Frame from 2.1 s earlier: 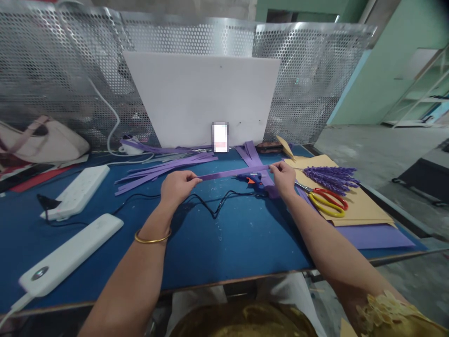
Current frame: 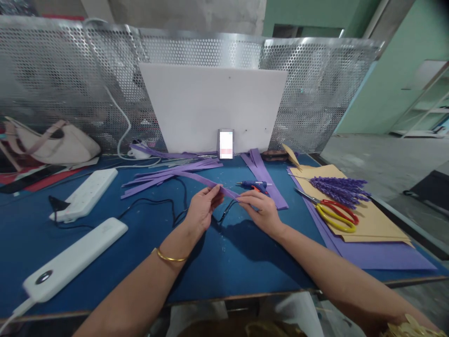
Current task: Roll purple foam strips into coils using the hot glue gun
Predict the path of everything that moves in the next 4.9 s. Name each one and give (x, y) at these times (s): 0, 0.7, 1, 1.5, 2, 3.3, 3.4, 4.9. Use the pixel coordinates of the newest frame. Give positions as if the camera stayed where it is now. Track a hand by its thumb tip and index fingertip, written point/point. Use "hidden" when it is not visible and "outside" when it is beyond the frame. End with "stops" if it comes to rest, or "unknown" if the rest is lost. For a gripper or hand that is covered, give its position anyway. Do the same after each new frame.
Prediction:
purple foam strip: (207, 182) (222, 186) (224, 186) (219, 183) (215, 180) (216, 178) stops
blue hot glue gun: (255, 185) (255, 185) (255, 185) (257, 186) (263, 173) (248, 207) stops
left hand: (223, 184)/(220, 186) (230, 188)/(229, 190) (233, 191)/(227, 197) (227, 186)/(223, 192) (220, 180)/(220, 186) (224, 183)/(221, 186) stops
right hand: (241, 203)/(234, 202) (235, 209)/(234, 206) (236, 211)/(236, 209) (258, 185)/(265, 190) (257, 184)/(257, 180) (239, 214)/(246, 215) (239, 214)/(247, 215) (238, 212)/(252, 214)

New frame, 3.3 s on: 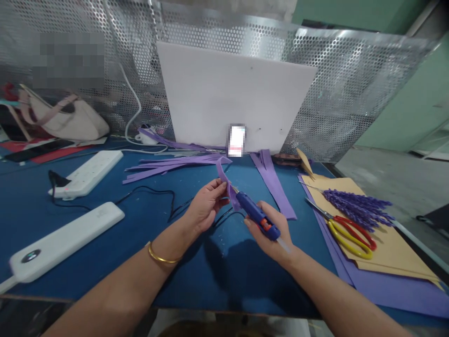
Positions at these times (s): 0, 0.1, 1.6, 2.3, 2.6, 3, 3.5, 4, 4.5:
purple foam strip: (224, 176) (224, 176) (223, 173) (206, 157) (212, 163) (214, 167) (211, 166) (214, 169) (214, 169)
blue hot glue gun: (256, 213) (257, 214) (255, 212) (255, 211) (255, 211) (255, 211) (255, 211) (255, 212) (270, 192)
left hand: (233, 183)/(228, 185) (233, 183)/(228, 185) (233, 182)/(227, 184) (230, 180)/(222, 181) (229, 179)/(221, 181) (227, 177)/(219, 179) (224, 175)/(217, 178) stops
right hand: (245, 220)/(252, 222) (245, 220)/(253, 223) (244, 217)/(259, 222) (245, 216)/(261, 222) (245, 217)/(262, 222) (246, 216)/(263, 223) (245, 217)/(262, 223) (244, 217)/(262, 223) (262, 190)/(259, 202)

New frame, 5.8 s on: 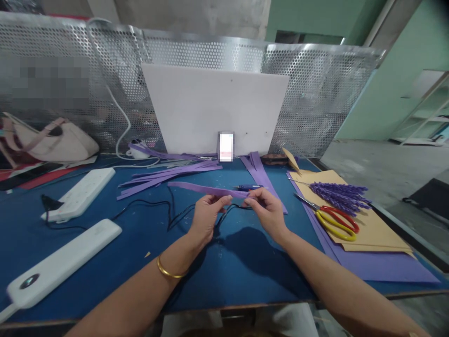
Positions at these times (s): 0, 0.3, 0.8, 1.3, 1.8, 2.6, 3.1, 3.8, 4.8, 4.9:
purple foam strip: (208, 190) (196, 187) (192, 199) (192, 203) (192, 206) (190, 208) (191, 207) (192, 204) (190, 200) (190, 199)
left hand: (234, 197)/(230, 201) (236, 199)/(229, 191) (234, 204)/(234, 206) (236, 204)/(236, 206) (238, 205)/(237, 209) (236, 204)/(236, 207) (236, 206)/(236, 209) (236, 205)/(236, 208) (229, 199)/(229, 200) (228, 199)/(228, 201)
right hand: (246, 198)/(249, 201) (247, 201)/(248, 205) (247, 199)/(251, 206) (246, 201)/(251, 208) (243, 203)/(247, 210) (242, 205)/(243, 209) (241, 207)/(240, 211) (248, 201)/(248, 207) (253, 193)/(253, 197) (253, 193)/(253, 197)

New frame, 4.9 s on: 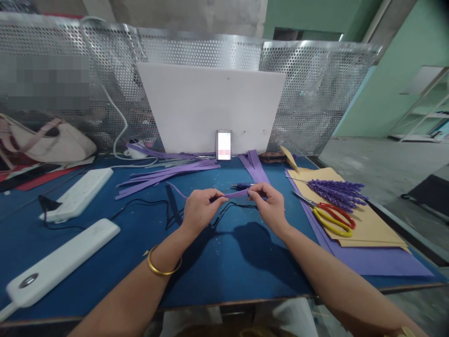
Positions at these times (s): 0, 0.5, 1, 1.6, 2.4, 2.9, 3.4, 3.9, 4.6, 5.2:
purple foam strip: (187, 198) (188, 199) (188, 204) (188, 205) (189, 208) (188, 207) (189, 201) (189, 201) (214, 187) (207, 185)
left hand: (226, 197)/(226, 199) (227, 196)/(229, 200) (230, 199)/(231, 202) (232, 202)/(234, 201) (231, 204)/(232, 206) (232, 204)/(232, 207) (229, 201)/(231, 203) (229, 201)/(230, 202) (214, 187)/(211, 191) (204, 185)/(203, 185)
right hand: (250, 190)/(250, 194) (247, 194)/(247, 199) (244, 197)/(245, 202) (242, 199)/(242, 205) (238, 203)/(237, 207) (240, 201)/(240, 207) (243, 197)/(244, 201) (248, 193)/(248, 198) (263, 179)/(264, 183) (264, 177)/(266, 182)

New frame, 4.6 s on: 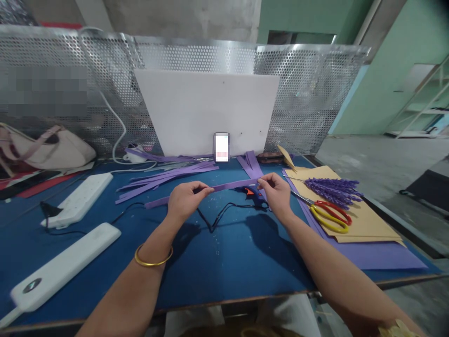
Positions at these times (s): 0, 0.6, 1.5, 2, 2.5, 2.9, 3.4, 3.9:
purple foam strip: (212, 189) (205, 187) (180, 191) (187, 186) (189, 184) (187, 184) (185, 183) (182, 180)
left hand: (212, 189)/(209, 193) (202, 187)/(201, 187) (225, 188)/(226, 192) (227, 184)/(228, 189) (229, 183)/(231, 185) (229, 182)/(232, 185) (227, 179)/(228, 184) (224, 175)/(224, 181)
right hand: (259, 180)/(260, 183) (261, 178)/(263, 182) (233, 183)/(235, 190) (235, 179)/(235, 181) (235, 178)/(235, 181) (234, 179)/(234, 181) (240, 173)/(241, 178) (248, 165)/(248, 170)

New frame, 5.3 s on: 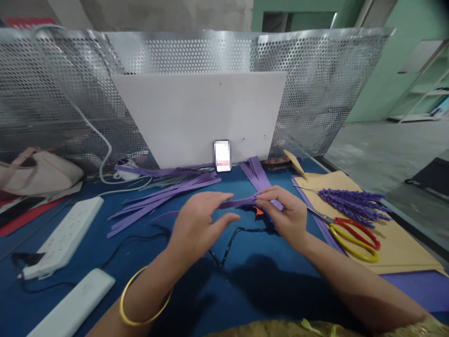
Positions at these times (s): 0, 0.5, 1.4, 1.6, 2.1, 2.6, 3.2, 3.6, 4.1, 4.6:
purple foam strip: (223, 205) (187, 231) (171, 226) (169, 226) (160, 222) (158, 218) stops
blue hot glue gun: (262, 211) (262, 211) (258, 206) (255, 201) (272, 173) (267, 200) (262, 206) stops
left hand: (227, 208)/(224, 192) (236, 212)/(243, 212) (219, 197)/(224, 194) (218, 196)/(223, 193) (213, 194)/(219, 190) (213, 196)/(220, 191) (215, 197)/(221, 193) stops
right hand: (261, 196)/(260, 200) (251, 209)/(245, 213) (256, 214)/(270, 216) (255, 207)/(262, 208) (268, 185)/(263, 187) (260, 213)/(262, 205) (256, 219)/(257, 205) stops

